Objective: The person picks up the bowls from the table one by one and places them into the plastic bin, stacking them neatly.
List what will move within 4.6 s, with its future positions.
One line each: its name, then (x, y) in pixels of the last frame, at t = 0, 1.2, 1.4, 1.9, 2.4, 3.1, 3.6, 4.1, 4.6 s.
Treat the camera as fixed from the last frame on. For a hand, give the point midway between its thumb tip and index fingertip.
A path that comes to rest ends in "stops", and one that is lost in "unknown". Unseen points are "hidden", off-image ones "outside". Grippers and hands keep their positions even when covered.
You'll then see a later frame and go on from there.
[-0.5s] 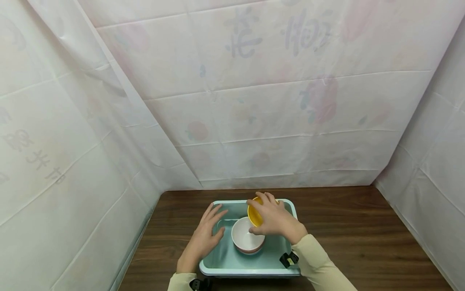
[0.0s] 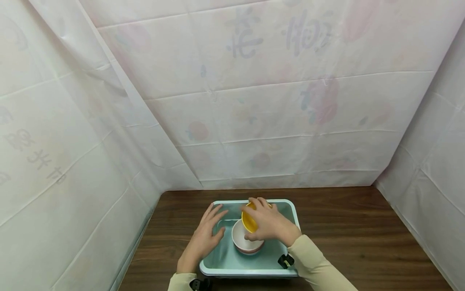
yellow bowl: (254, 217) (247, 227) (247, 229) (247, 231) stops
right hand: (236, 223) (228, 237) (228, 239) (227, 241) stops

